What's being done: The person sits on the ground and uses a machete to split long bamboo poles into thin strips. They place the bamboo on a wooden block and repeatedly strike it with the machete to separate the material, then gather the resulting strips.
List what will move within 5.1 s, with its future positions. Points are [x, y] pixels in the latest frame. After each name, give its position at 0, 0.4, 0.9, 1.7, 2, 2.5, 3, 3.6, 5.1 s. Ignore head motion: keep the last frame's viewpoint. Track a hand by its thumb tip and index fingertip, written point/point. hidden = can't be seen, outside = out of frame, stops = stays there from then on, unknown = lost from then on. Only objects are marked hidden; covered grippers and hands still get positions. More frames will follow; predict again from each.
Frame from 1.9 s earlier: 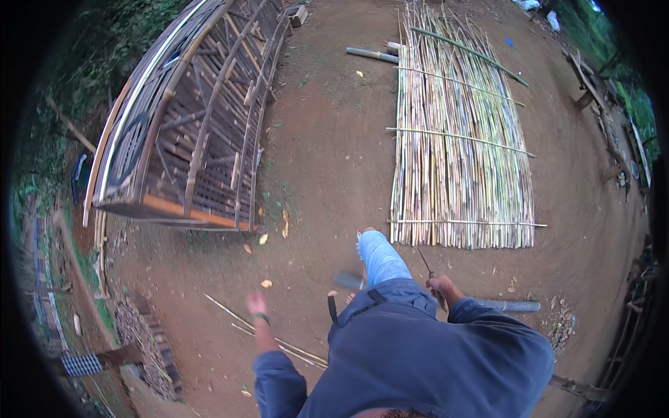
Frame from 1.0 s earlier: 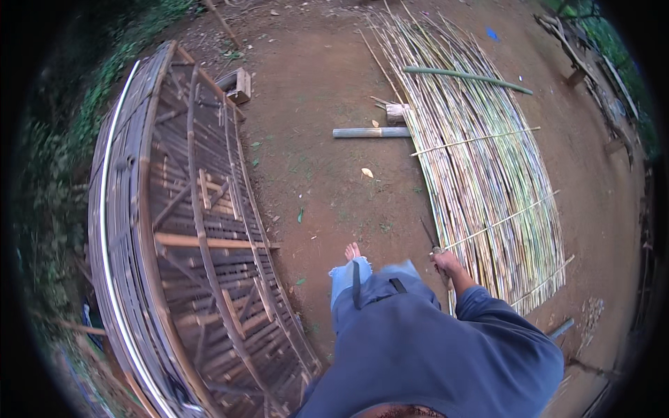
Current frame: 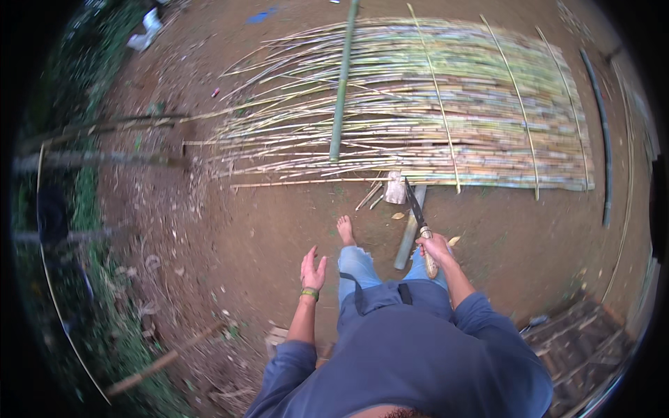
machete with perforated blade: [419, 217] [384, 227] [408, 188] [422, 178] [419, 178] [420, 177] [420, 180] [406, 185] [396, 195]
thick green bamboo pole: [344, 75] [344, 75] [339, 86] [372, 109] [383, 106] [393, 111] [395, 119] [366, 112] [366, 112]
left hand: [324, 258]/[313, 246] [330, 182]/[322, 176] [343, 147]/[325, 141] [373, 181]/[367, 173] [371, 177]/[362, 166] [392, 179]/[381, 168] [391, 185]/[381, 175] [372, 170]/[368, 155] [377, 162]/[383, 153]
right hand: [419, 241]/[422, 243] [373, 246]/[377, 245] [393, 205]/[397, 203] [409, 194]/[412, 192] [406, 192]/[409, 191] [408, 189]/[411, 187] [408, 191]/[409, 190] [397, 197]/[399, 198] [389, 207]/[389, 209]

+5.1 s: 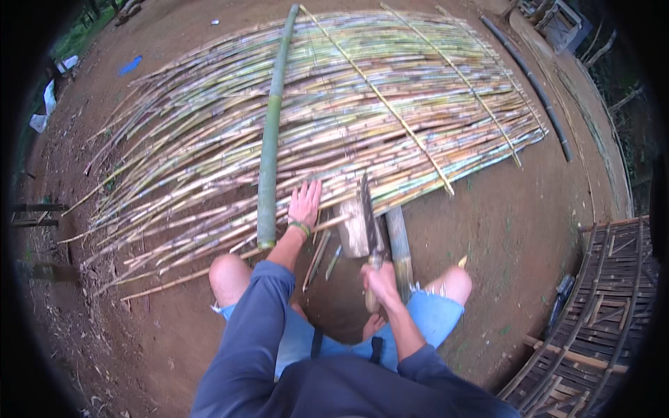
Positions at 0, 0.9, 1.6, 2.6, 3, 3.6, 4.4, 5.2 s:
machete with perforated blade: [372, 238] [398, 197] [373, 225] [368, 224] [374, 230] [391, 216] [397, 172] [412, 205]
small bunch of thin bamboo canes: hidden hidden hidden hidden [255, 224] [255, 224] [248, 227] [221, 273]
left hand: [314, 199]/[319, 179] [310, 206]/[324, 186] [315, 206]/[332, 185] [312, 208]/[328, 187] [309, 201]/[324, 182] [312, 197]/[316, 188] [307, 199]/[310, 190] [272, 231]/[253, 224]
right hand: [367, 263]/[368, 267] [376, 247]/[379, 249] [373, 255]/[374, 256] [367, 254]/[368, 256] [368, 256]/[370, 261] [374, 248]/[378, 247] [377, 227]/[379, 225] [398, 246]/[400, 246]

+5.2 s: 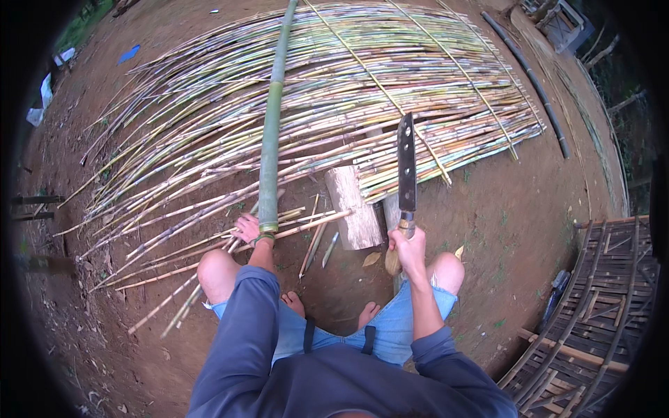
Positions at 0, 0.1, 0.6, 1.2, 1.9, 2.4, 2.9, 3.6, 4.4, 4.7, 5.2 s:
machete with perforated blade: [407, 190] [415, 187] [371, 214] [378, 194] [369, 214] [365, 216] [365, 202] [367, 220] [427, 177] [433, 162] [456, 234]
small bunch of thin bamboo canes: [214, 261] [214, 265] [187, 268] stops
pair of yellowish bamboo canes: [238, 249] [238, 249] [256, 243] [251, 245] [254, 243] [247, 246] [245, 245] [252, 243] [251, 279] [200, 301] [164, 322]
left hand: [264, 218]/[245, 212] [271, 219]/[251, 207] [330, 223]/[318, 211] [329, 224]/[319, 216] [333, 224]/[323, 217] [329, 226]/[319, 219] [330, 222]/[319, 215] [333, 224]/[323, 217] [296, 255]/[291, 252] [232, 276]/[216, 270] [314, 239]/[301, 222]
right hand: [393, 231]/[395, 231] [400, 225]/[402, 226] [366, 245]/[368, 246] [370, 232]/[371, 234] [366, 235]/[371, 237] [361, 237]/[363, 243] [361, 225]/[362, 231] [368, 246]/[371, 247] [408, 208]/[409, 211] [412, 193]/[413, 195] [443, 246]/[449, 254]

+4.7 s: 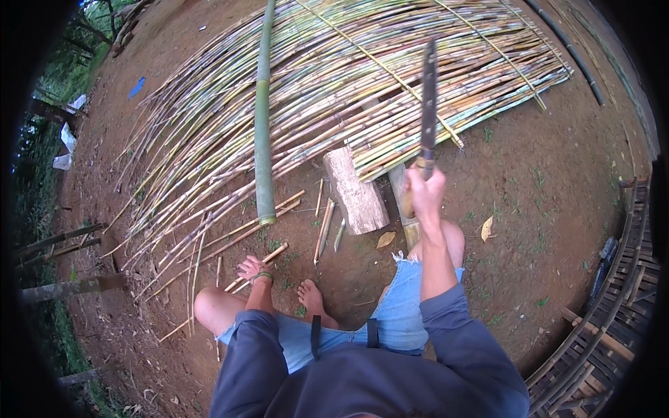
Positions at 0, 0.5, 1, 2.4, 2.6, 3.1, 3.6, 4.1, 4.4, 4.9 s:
machete with perforated blade: [428, 131] [489, 208] [480, 214] [480, 214] [480, 214] [480, 214] [480, 214] [483, 218] [481, 220] [419, 190]
wooden chopping block: [355, 191] [355, 191] [355, 191] [348, 147] stops
pair of yellowish bamboo canes: [232, 287] [217, 258] stops
bunch of mottled bamboo canes: hidden hidden [275, 170] [296, 161] [296, 161] [300, 163] [298, 160] [296, 163] [290, 169] [292, 168]
left hand: [263, 263]/[249, 259] [326, 225]/[315, 209] [319, 161]/[308, 144] [333, 158]/[323, 160] [335, 156]/[325, 160] [333, 154]/[327, 154] [334, 149]/[327, 137] [340, 158]/[334, 132] [336, 146]/[333, 129] [337, 139]/[332, 126]
right hand: [410, 169]/[412, 171] [476, 223]/[484, 232] [424, 195]/[438, 182] [364, 174]/[381, 179] [364, 174]/[380, 179] [363, 179]/[389, 185] [363, 177]/[392, 181] [473, 238]/[486, 242] [467, 240]/[482, 241] [412, 229]/[412, 233]

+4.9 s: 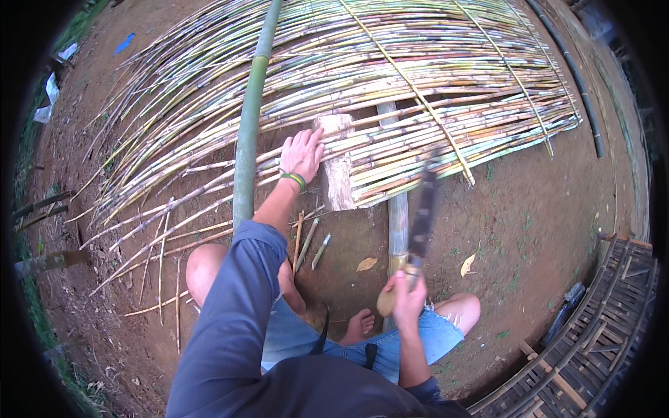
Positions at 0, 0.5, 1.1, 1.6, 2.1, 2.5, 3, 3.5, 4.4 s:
machete with perforated blade: [419, 235] [351, 209] [357, 180] [348, 183] [351, 163] [348, 185] [352, 164] [357, 135] [360, 152]
left hand: [325, 146]/[321, 129] [324, 140]/[313, 142] [317, 132]/[309, 134] [316, 133]/[309, 137] [323, 135]/[316, 140] [321, 134]/[314, 138] [320, 129]/[314, 135] [319, 127]/[313, 133] [320, 154]/[312, 132]
right hand: [400, 270]/[399, 272] [347, 243]/[352, 247] [358, 228]/[358, 239] [354, 221]/[354, 238] [359, 209]/[352, 227] [356, 214]/[351, 240] [369, 202]/[362, 224] [364, 183]/[363, 209] [353, 210]/[361, 214]

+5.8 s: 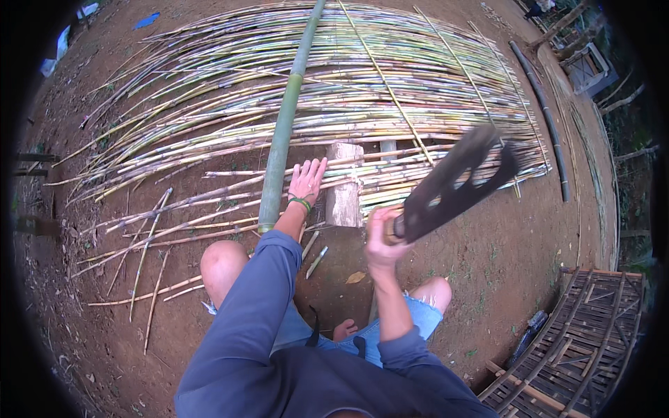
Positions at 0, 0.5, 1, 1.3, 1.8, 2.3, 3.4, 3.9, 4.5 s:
machete with perforated blade: [439, 196] [464, 150] [434, 149] [361, 220] [397, 181] [370, 210] [362, 213] [360, 209] [377, 181]
left hand: [314, 178]/[324, 157] [311, 179]/[322, 159] [315, 176]/[324, 157] [316, 175]/[323, 158] [315, 172]/[320, 162] [315, 166]/[316, 165] [311, 155]/[311, 155] [312, 167]/[311, 166] [312, 176]/[310, 174]
right hand: [372, 215]/[374, 220] [386, 198]/[389, 204] [383, 209]/[386, 214] [357, 249]/[359, 254] [367, 230]/[371, 233] [357, 241]/[365, 245] [356, 227]/[358, 230] [356, 227]/[358, 231] [360, 220]/[362, 226]

